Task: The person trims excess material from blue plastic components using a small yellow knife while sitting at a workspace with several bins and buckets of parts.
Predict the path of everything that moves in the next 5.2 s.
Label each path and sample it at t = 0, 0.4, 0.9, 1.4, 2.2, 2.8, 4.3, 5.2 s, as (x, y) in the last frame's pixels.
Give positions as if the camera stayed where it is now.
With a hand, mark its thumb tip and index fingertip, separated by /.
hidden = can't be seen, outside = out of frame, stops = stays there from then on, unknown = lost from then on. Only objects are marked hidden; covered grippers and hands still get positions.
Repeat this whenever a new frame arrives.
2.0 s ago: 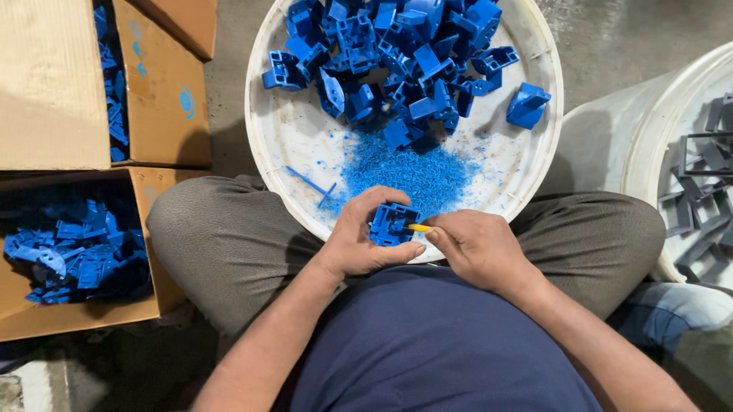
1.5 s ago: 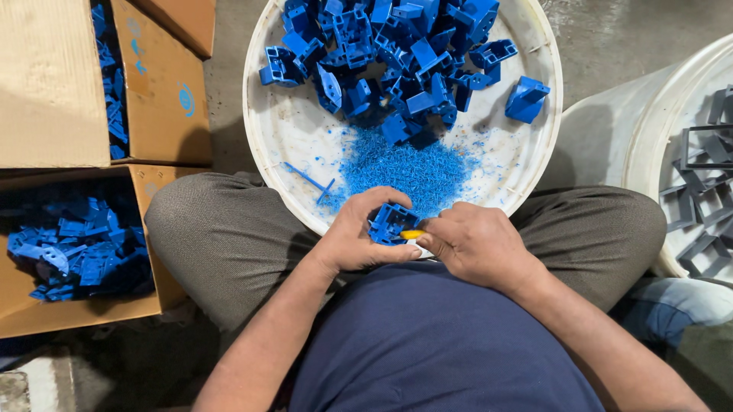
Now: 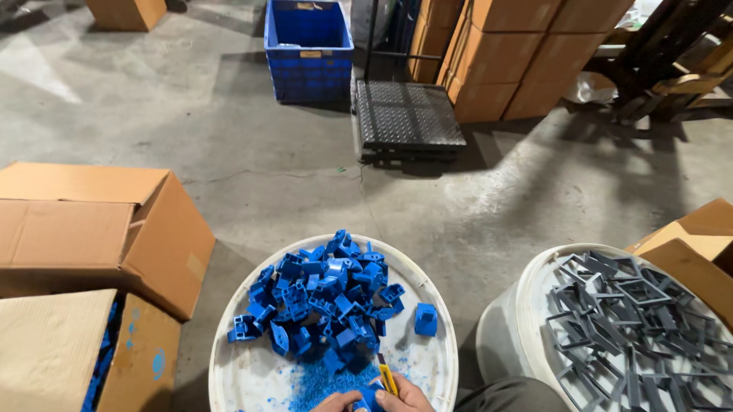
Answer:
yellow utility knife: (387, 378) (384, 380) (379, 384) (384, 372) (386, 382) (455, 294) (383, 386) (383, 398)
blue plastic component: (366, 399) (359, 401) (347, 403) (339, 398) (355, 408) hidden hidden hidden
blue plastic component: (425, 319) (425, 319) (425, 319) (425, 319) (425, 319) (437, 302) (335, 392) (336, 401)
left hand: (375, 399)/(364, 354) (389, 372)/(376, 330) (369, 377)/(349, 338) (359, 411)/(342, 380) outside/(341, 391) outside/(191, 401) outside/(361, 378) outside/(373, 394)
right hand: (362, 388)/(368, 363) (361, 365)/(364, 347) (353, 352)/(353, 340) (385, 389)/(373, 383) (373, 400)/(373, 394) (441, 303)/(449, 286) outside/(375, 382) outside/(385, 400)

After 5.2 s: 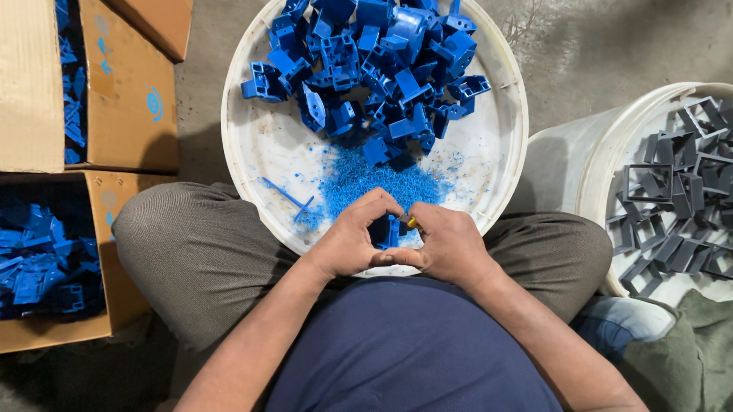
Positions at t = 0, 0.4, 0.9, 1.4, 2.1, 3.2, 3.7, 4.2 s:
yellow utility knife: (412, 223) (415, 219) (412, 224) (411, 237) (410, 227) (409, 237) (441, 202) (421, 204)
blue plastic component: (386, 231) (391, 231) (385, 232) (392, 229) (386, 225) (378, 223) (396, 207) (377, 220)
left hand: (406, 266)/(403, 217) (409, 257)/(403, 214) (407, 258)/(403, 218) (408, 251)/(402, 215) (403, 248)/(402, 210) (413, 246)/(398, 208) (420, 231)/(410, 182) (389, 200)/(392, 206)
right hand: (383, 260)/(412, 225) (383, 258)/(413, 221) (383, 264)/(416, 228) (382, 253)/(410, 239) (380, 252)/(409, 230) (376, 249)/(412, 235) (419, 204)/(426, 211) (397, 233)/(416, 205)

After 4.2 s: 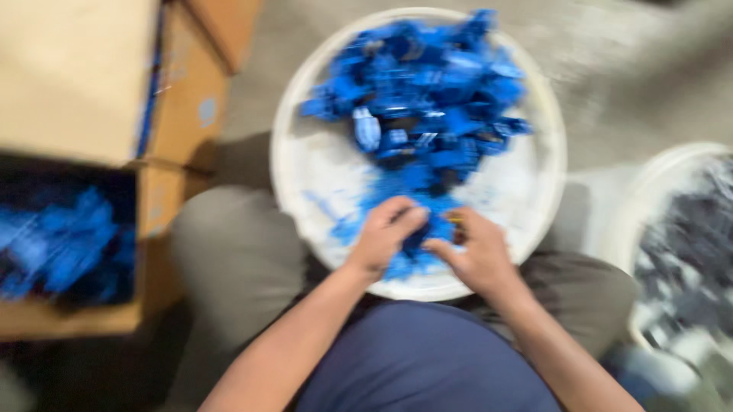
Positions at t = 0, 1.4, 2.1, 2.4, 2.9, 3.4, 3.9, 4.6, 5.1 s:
yellow utility knife: (455, 220) (442, 224) (440, 233) (441, 230) (440, 239) (438, 229) (440, 230) (438, 233) (423, 237)
blue plastic component: (421, 229) (414, 230) (418, 229) (414, 233) (417, 226) (414, 214) (411, 208) (412, 208) (397, 225)
left hand: (425, 213)/(426, 219) (411, 206)/(412, 218) (414, 207)/(415, 220) (416, 209)/(415, 221) (418, 211)/(419, 209) (413, 218)/(408, 216) (416, 222)/(409, 223) (417, 222)/(409, 223) (407, 199)/(404, 213)
right hand: (430, 246)/(450, 220) (403, 260)/(444, 228) (402, 258)/(444, 241) (404, 259)/(443, 237) (416, 243)/(442, 255) (410, 242)/(439, 239) (413, 239)/(441, 238) (415, 237)/(443, 240) (423, 240)/(422, 242)

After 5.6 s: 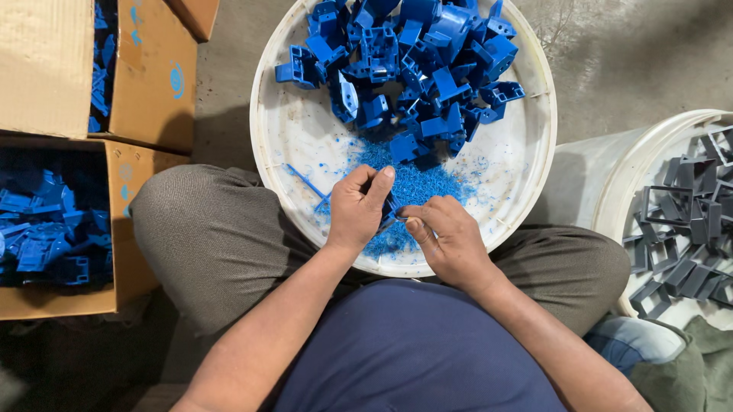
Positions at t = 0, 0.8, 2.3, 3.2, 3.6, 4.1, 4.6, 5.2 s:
yellow utility knife: (403, 216) (403, 217) (419, 206) (416, 210) (418, 207) (414, 213) (410, 222) (410, 224)
left hand: (390, 171)/(383, 193) (396, 174)/(385, 197) (406, 176)/(396, 194) (407, 176)/(396, 195) (404, 175)/(395, 194) (404, 173)/(394, 191) (396, 166)/(391, 187) (397, 168)/(389, 190)
right hand: (404, 223)/(403, 215) (403, 223)/(403, 218) (386, 243)/(416, 207) (383, 248)/(418, 212) (384, 247)/(417, 208) (383, 242)/(413, 212) (381, 237)/(413, 227) (381, 239)/(415, 230)

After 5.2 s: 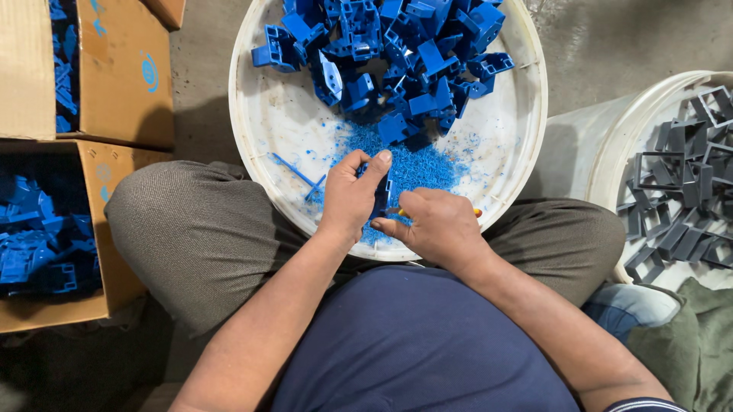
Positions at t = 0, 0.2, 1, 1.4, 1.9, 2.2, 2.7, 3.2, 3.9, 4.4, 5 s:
yellow utility knife: (404, 212) (405, 207) (411, 193) (409, 196) (409, 196) (409, 197) (407, 213) (415, 198) (415, 196) stops
blue plastic component: (380, 195) (381, 197) (384, 188) (385, 187) (383, 189) (382, 191) (384, 190) (389, 184) (388, 180) (381, 189) (378, 196)
left hand: (387, 156)/(381, 179) (386, 157)/(382, 179) (383, 154)/(380, 167) (382, 152)/(378, 168) (384, 153)/(379, 170) (387, 155)/(381, 172) (388, 159)/(381, 173) (382, 161)/(379, 170) (383, 162)/(381, 166) (372, 152)/(375, 170) (379, 156)/(381, 174)
right hand: (375, 229)/(410, 218) (376, 231)/(412, 213) (381, 218)/(408, 196) (382, 218)/(409, 199) (381, 220)/(411, 199) (381, 219)/(409, 199) (380, 224)/(416, 225) (387, 206)/(417, 211) (390, 202)/(419, 210) (416, 182)/(415, 193) (399, 188)/(407, 192)

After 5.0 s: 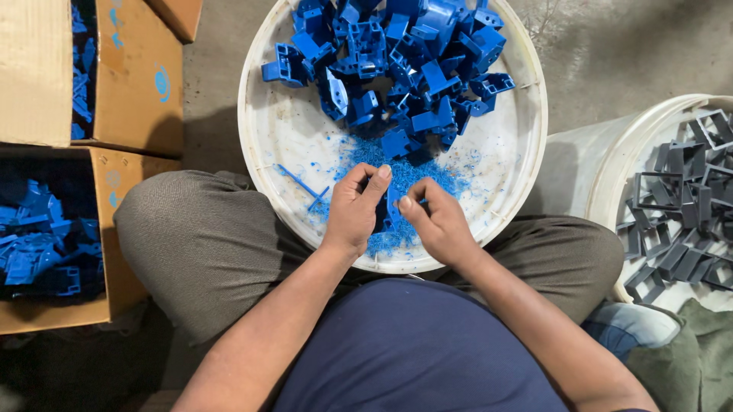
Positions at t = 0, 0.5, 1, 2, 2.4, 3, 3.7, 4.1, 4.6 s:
yellow utility knife: (423, 208) (425, 208) (411, 218) (424, 207) (419, 204) (416, 213) (416, 226) (413, 230) (435, 204)
blue plastic component: (383, 208) (388, 193) (387, 210) (395, 206) (390, 214) (393, 222) (391, 221) (392, 217) (397, 208)
left hand: (384, 170)/(386, 187) (379, 175)/(386, 171) (378, 165)/(379, 190) (394, 182)/(376, 179) (389, 182)/(390, 183) (392, 189)/(389, 195) (392, 187)/(385, 194) (390, 185)/(384, 194) (380, 178)/(391, 181)
right hand: (403, 201)/(410, 205) (401, 216)/(411, 202) (385, 237)/(410, 219) (406, 213)/(411, 216) (393, 244)/(410, 207) (387, 256)/(414, 219) (386, 249)/(423, 233) (386, 245)/(424, 237) (411, 209)/(419, 212)

